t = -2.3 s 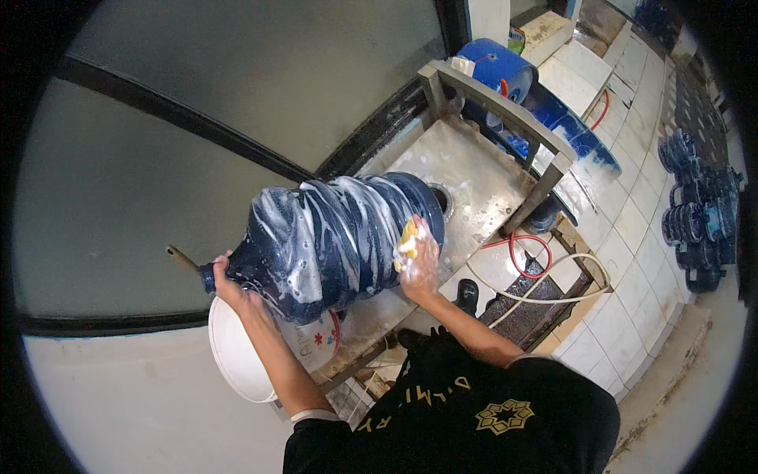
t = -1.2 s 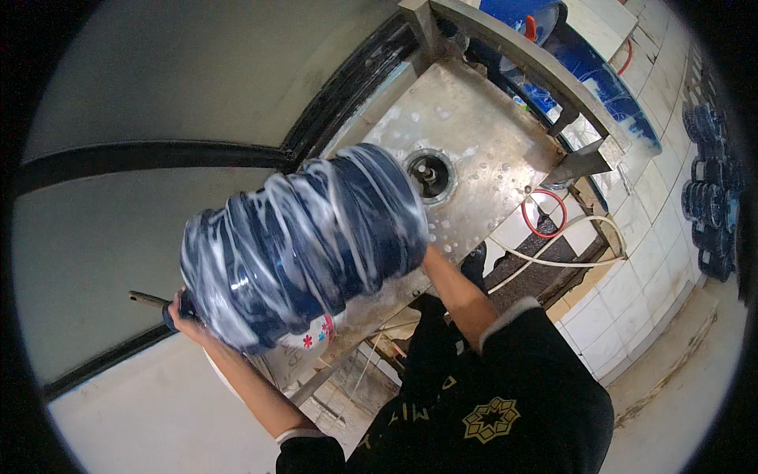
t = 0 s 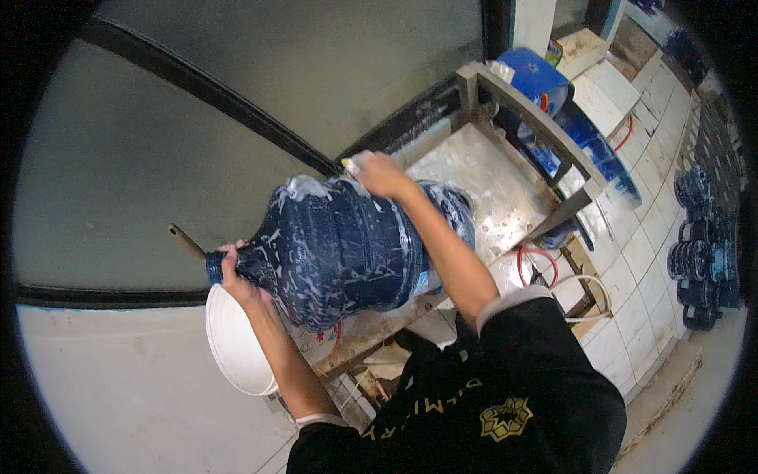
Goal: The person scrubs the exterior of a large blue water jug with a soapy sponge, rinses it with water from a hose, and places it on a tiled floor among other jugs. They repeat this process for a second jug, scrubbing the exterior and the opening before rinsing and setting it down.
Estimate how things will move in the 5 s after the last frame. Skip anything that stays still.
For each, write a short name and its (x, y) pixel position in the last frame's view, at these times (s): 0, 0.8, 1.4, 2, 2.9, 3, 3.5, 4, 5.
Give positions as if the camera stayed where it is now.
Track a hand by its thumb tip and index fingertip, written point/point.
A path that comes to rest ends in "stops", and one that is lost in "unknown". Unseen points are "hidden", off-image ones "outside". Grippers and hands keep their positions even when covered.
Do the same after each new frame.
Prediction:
large blue water jug: (349, 249) (351, 236) (347, 230) (341, 236) (341, 238) (338, 236) (347, 248) (343, 247) (336, 240)
soapy yellow sponge: (353, 166) (315, 275) (374, 245) (429, 197) (393, 182) (389, 180) (370, 173) (306, 163) (347, 171)
left hand: (230, 249)/(227, 246) (243, 245)/(239, 240) (240, 235)/(242, 231) (228, 252)/(229, 248) (218, 263)/(225, 261) (211, 252)/(222, 250) (228, 250)/(219, 242) (233, 254)/(224, 248) (226, 250)/(222, 251)
right hand: (354, 169)/(360, 167) (307, 285)/(294, 267) (363, 258)/(366, 226) (420, 205)/(424, 183) (419, 218)/(405, 222) (433, 225)/(421, 225) (373, 180)/(372, 177) (308, 177)/(307, 171) (338, 167)/(348, 178)

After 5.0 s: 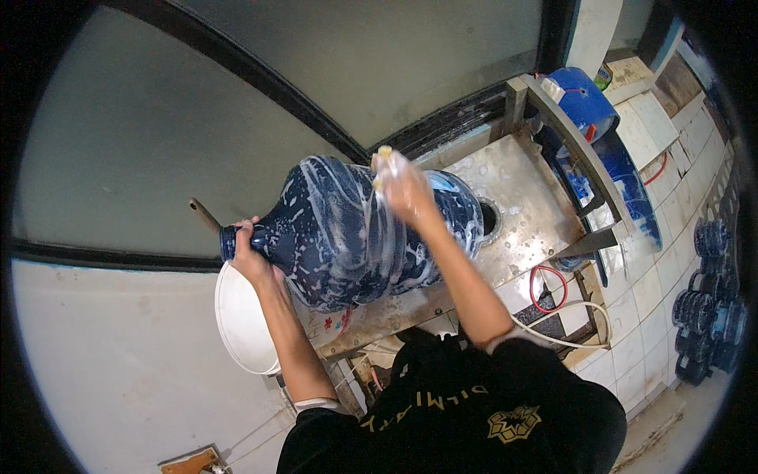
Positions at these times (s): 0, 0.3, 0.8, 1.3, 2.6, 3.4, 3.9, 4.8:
large blue water jug: (361, 233) (370, 228) (364, 230) (370, 244) (378, 243) (373, 225) (371, 226) (370, 247)
soapy yellow sponge: (386, 166) (449, 246) (481, 235) hidden (394, 159) (374, 272) (442, 266) (472, 250)
left hand: (247, 224)/(242, 224) (248, 217)/(249, 216) (233, 220)/(239, 216) (224, 237)/(227, 230) (251, 223)/(249, 219) (247, 217)/(255, 216) (241, 222)/(250, 223) (226, 243)/(235, 238)
right hand: (378, 160)/(385, 173) (433, 244)/(444, 224) (468, 235)/(476, 226) (440, 190)/(423, 188) (396, 159)/(399, 163) (367, 279)/(375, 248) (428, 263)/(445, 251) (445, 211)/(432, 209)

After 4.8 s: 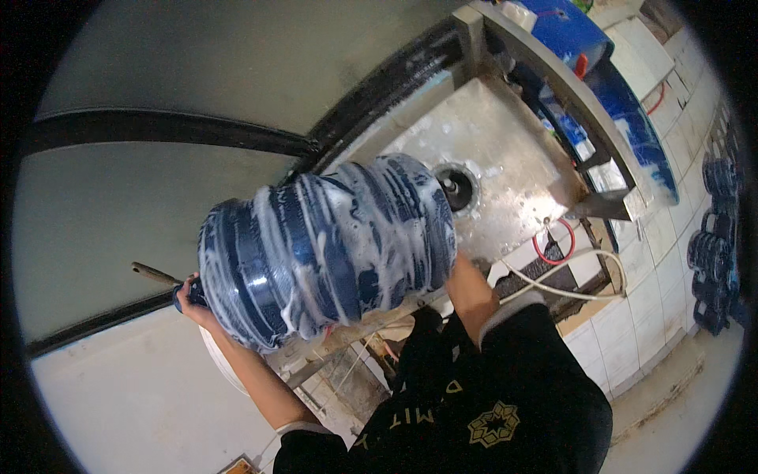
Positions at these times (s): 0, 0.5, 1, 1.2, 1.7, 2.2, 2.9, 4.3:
large blue water jug: (322, 251) (303, 225) (287, 248) (281, 281) (289, 298) (281, 301) (280, 306) (328, 322)
soapy yellow sponge: (444, 227) (460, 213) (394, 271) (443, 248) (276, 321) (319, 236) (225, 204) hidden
left hand: (180, 286)/(188, 278) (165, 240)/(162, 237) (200, 178)/(197, 185) (205, 203)/(201, 208) (256, 261)/(252, 237) (271, 273)/(258, 230) (262, 266)/(208, 213) (324, 299)/(334, 275)
right hand: (405, 187)/(391, 185) (447, 221)/(449, 213) (393, 269)/(407, 242) (457, 253)/(460, 228) (280, 333)/(259, 321) (328, 251)/(304, 219) (227, 228)/(231, 197) (255, 436)/(266, 438)

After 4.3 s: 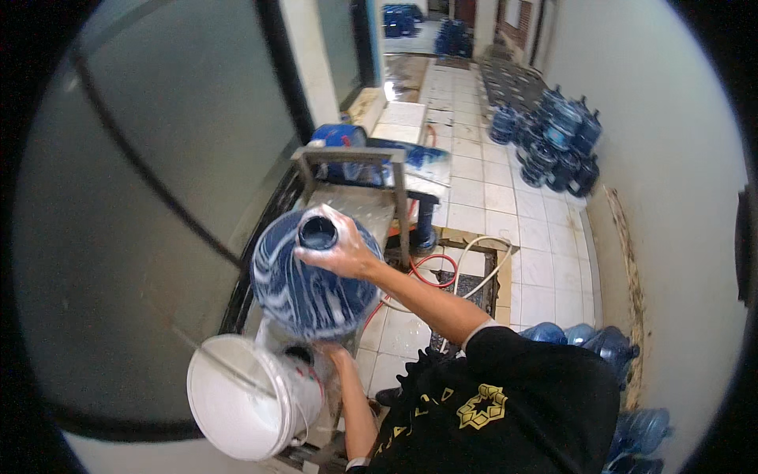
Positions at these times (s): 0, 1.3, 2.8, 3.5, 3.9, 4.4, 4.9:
large blue water jug: (315, 275) (571, 189) (531, 122) (528, 135) (528, 144) stops
left hand: (309, 337)/(308, 333) (576, 192)/(570, 176) (533, 124)/(526, 116) (529, 138)/(523, 133) (529, 148)/(522, 140) (535, 157)/(529, 154) (588, 176)/(589, 177)
right hand: (298, 252)/(307, 226) (567, 182)/(573, 170) (591, 227)/(592, 222) (567, 172)/(568, 181) (539, 164)/(541, 174) (489, 184)/(492, 192) (526, 215)/(526, 222)

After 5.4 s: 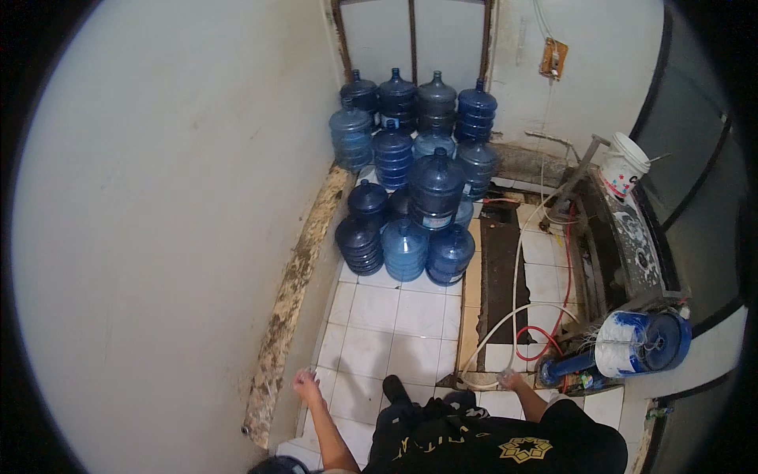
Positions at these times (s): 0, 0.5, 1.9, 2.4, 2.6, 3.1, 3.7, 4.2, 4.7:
soapy yellow sponge: hidden hidden hidden hidden hidden hidden hidden (606, 203) (610, 230)
large blue water jug: (436, 190) (436, 190) (485, 127) (605, 160) (638, 169) (649, 193) stops
left hand: (306, 369)/(302, 369) (396, 228)/(391, 226) (497, 111)/(493, 104) (619, 134)/(618, 127) (648, 143)/(647, 139) (669, 175)/(666, 172) (649, 144)/(648, 138) (614, 147)/(615, 142) (617, 148)/(618, 143)
right hand: (495, 380)/(498, 378) (491, 384)/(491, 385) (517, 329)/(518, 332) (598, 197)/(614, 205) (630, 192)/(645, 204) (647, 205)/(651, 221) (646, 156)/(648, 156) (601, 200)/(600, 206) (604, 225)/(604, 230)

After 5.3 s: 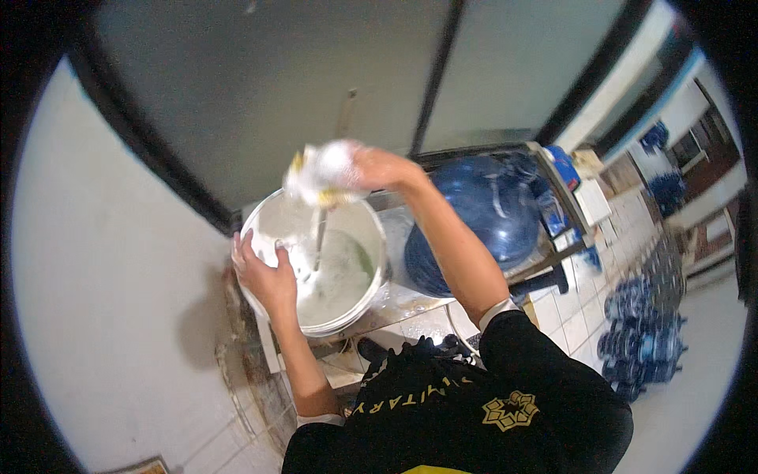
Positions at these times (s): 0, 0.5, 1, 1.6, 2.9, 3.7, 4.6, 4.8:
soapy yellow sponge: (317, 175) (551, 190) (481, 163) (511, 203) (483, 231) (501, 245) (504, 242) (518, 221)
left hand: (282, 248)/(253, 233) (526, 183)/(505, 161) (508, 174)/(497, 165) (498, 172)/(494, 168) (516, 191)/(487, 162) (517, 190)/(489, 165) (516, 187)/(482, 161) (518, 176)/(492, 157)
right hand: (337, 189)/(329, 154) (565, 183)/(558, 161) (470, 169)/(461, 156) (507, 216)/(509, 189) (471, 251)/(482, 224) (491, 254)/(498, 236) (497, 252)/(511, 230) (519, 231)/(525, 214)

